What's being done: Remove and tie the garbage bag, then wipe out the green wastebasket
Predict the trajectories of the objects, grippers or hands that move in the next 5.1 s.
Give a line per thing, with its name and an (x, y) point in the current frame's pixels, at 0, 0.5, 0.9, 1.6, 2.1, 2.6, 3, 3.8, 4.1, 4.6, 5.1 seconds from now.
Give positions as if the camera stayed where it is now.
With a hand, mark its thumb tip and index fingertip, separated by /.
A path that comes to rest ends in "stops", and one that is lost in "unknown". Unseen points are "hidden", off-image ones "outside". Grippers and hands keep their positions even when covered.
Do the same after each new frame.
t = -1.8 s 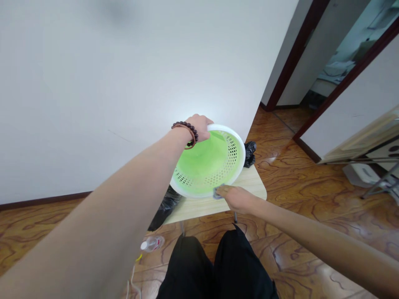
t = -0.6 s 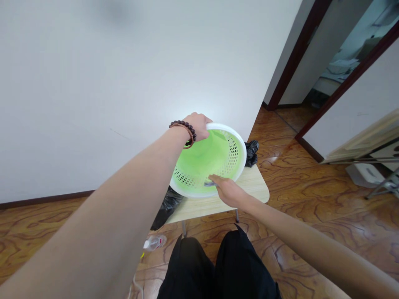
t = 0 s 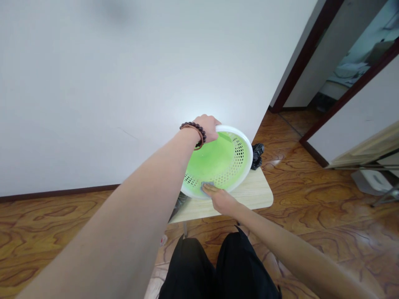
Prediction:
green wastebasket with white rim: (216, 162) (216, 162) (216, 162) (216, 163) (215, 163) (219, 164) (222, 168) (215, 153) (217, 159) stops
small gray cloth: (207, 186) (204, 169) (202, 186) (208, 174) (210, 183) (224, 177) (222, 189) (223, 176) (218, 183) (228, 153) (206, 173)
left hand: (216, 139)/(220, 133) (215, 139)/(220, 134) (215, 139)/(219, 133) (215, 139)/(219, 132) (216, 138)/(220, 133) (202, 140)/(208, 131) (196, 144)/(201, 135) (205, 128)/(196, 122) (212, 133)/(220, 123) (208, 132)/(212, 130) (215, 133)/(219, 130)
right hand: (215, 198)/(202, 187) (209, 176)/(203, 169) (207, 197)/(196, 186) (211, 180)/(203, 172) (215, 193)/(206, 184) (231, 186)/(222, 176) (223, 193)/(218, 190) (222, 180)/(220, 180) (220, 186)/(214, 182) (232, 157)/(226, 150) (204, 176)/(204, 174)

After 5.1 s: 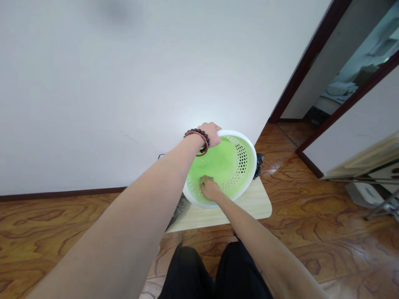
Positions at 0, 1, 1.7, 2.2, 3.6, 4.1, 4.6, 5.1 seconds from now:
small gray cloth: (204, 180) (208, 177) (209, 178) (208, 177) (206, 176) (207, 176) (205, 176) (214, 175)
right hand: (202, 183)/(202, 181) (206, 183)/(204, 180) (207, 183)/(206, 181) (208, 184)/(205, 181) (201, 186)/(203, 181) (206, 183)/(204, 180) (204, 183)/(202, 181) (213, 183)/(211, 179)

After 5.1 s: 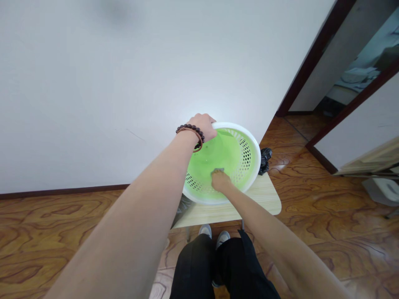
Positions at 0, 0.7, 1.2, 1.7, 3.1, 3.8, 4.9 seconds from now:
small gray cloth: (218, 171) (200, 174) (210, 175) (212, 172) (216, 171) hidden (212, 173)
right hand: (217, 178)/(215, 174) (203, 179)/(202, 178) (209, 180)/(208, 179) (210, 180)/(207, 174) (210, 177)/(210, 174) unknown

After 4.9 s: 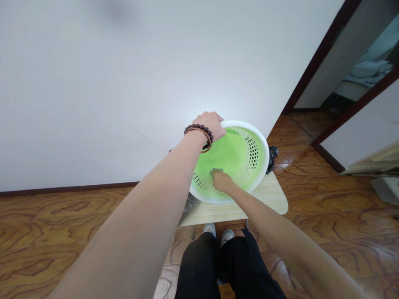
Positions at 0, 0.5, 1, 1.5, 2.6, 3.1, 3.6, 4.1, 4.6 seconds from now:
green wastebasket with white rim: (228, 162) (228, 162) (229, 162) (226, 161) (232, 183) (227, 165) (224, 164) (227, 162) (228, 163)
small gray cloth: (216, 172) (216, 172) (207, 173) (215, 172) (235, 188) (229, 173) (226, 173) (223, 173) (211, 174)
left hand: (223, 133)/(222, 128) (222, 133)/(222, 128) (222, 133)/(221, 128) (228, 130)/(220, 126) (228, 145)/(229, 110) (229, 130)/(222, 125) (222, 134)/(221, 130) (227, 129)/(226, 124) (230, 131)/(231, 128)
right hand: (213, 179)/(211, 176) (215, 179)/(212, 175) (207, 175)/(204, 172) (216, 181)/(212, 177) (238, 201)/(234, 195) (230, 184)/(225, 178) (225, 182)/(221, 176) (223, 181)/(219, 174) (213, 180)/(210, 173)

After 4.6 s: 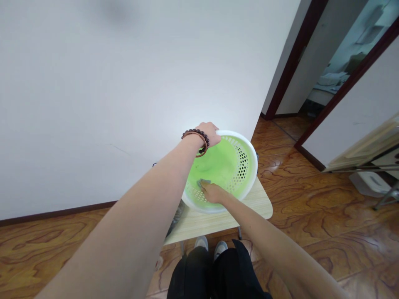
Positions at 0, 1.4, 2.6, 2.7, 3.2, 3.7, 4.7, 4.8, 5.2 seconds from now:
small gray cloth: (203, 184) hidden (205, 182) (196, 181) (200, 182) (200, 182) (201, 181) (202, 180) (214, 180)

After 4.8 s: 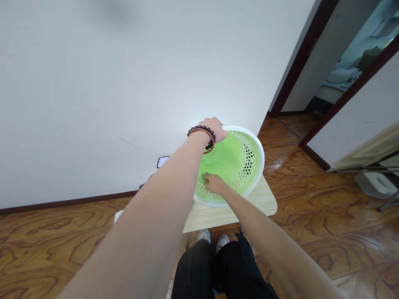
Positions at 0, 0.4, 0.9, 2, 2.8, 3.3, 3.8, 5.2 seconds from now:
small gray cloth: (206, 176) (217, 176) (217, 175) (209, 177) (222, 172) (228, 168) (227, 168) (203, 175)
right hand: (205, 181)/(204, 181) (215, 187)/(214, 183) (215, 185)/(213, 182) (207, 181)/(205, 180) (220, 180)/(218, 180) (226, 178)/(223, 179) (223, 179)/(222, 178) (203, 178)/(199, 176)

